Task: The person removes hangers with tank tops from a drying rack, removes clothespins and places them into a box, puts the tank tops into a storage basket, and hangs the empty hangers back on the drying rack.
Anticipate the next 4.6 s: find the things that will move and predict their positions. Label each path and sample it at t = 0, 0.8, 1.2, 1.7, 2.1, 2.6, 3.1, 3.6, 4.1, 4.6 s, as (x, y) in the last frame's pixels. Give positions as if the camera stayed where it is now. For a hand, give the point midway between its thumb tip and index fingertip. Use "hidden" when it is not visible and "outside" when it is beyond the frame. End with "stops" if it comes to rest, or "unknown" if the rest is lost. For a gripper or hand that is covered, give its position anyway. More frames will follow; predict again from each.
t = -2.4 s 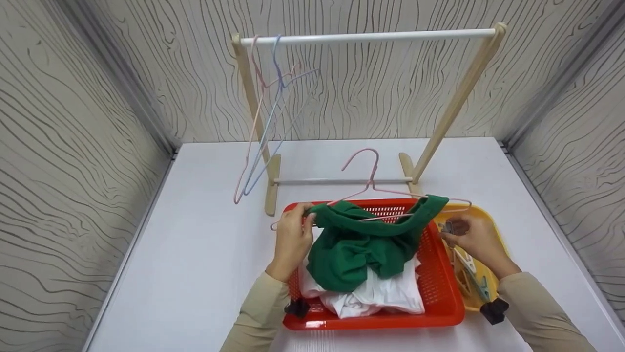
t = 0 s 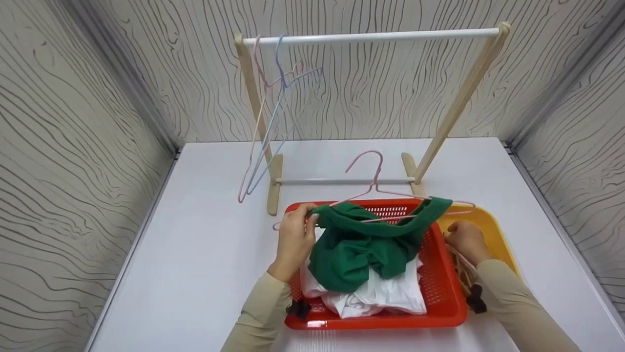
pink wire hanger: (375, 199) (374, 200) (373, 199) (373, 200) (374, 201) (374, 204) (368, 205) (363, 205) (363, 205) (354, 203)
right hand: (453, 245) (462, 231) (474, 220) (471, 214) (453, 216) (444, 219) (438, 221) (435, 222) (442, 222) (471, 226)

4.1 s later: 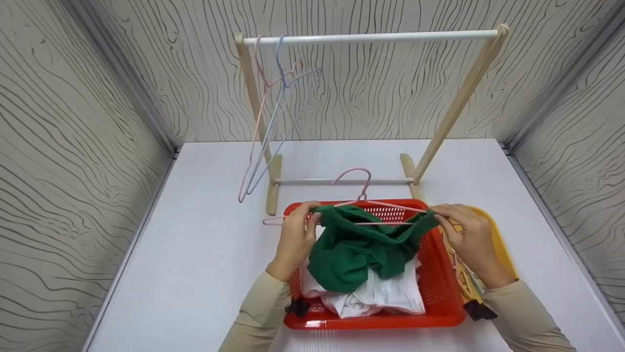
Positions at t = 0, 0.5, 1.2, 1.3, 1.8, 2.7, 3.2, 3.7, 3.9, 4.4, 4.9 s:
pink wire hanger: (362, 205) (354, 203) (352, 199) (353, 199) (355, 200) (360, 205) (363, 207) (367, 210) (370, 217) stops
right hand: (441, 222) (469, 226) (448, 249) (438, 257) (407, 288) (405, 286) (426, 257) (445, 239) stops

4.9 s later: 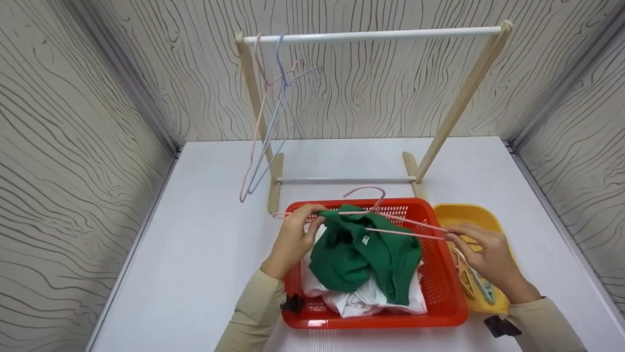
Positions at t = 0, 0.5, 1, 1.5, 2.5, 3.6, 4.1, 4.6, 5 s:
pink wire hanger: (373, 218) (380, 216) (386, 215) (409, 213) (454, 190) (449, 142) (458, 106) (464, 88) (455, 97)
left hand: (334, 224) (331, 223) (325, 220) (319, 217) (317, 222) (346, 269) (341, 263) (342, 253) (342, 249)
right hand: (450, 243) (459, 242) (467, 239) (496, 242) (533, 239) (522, 206) (527, 174) (524, 154) (514, 155)

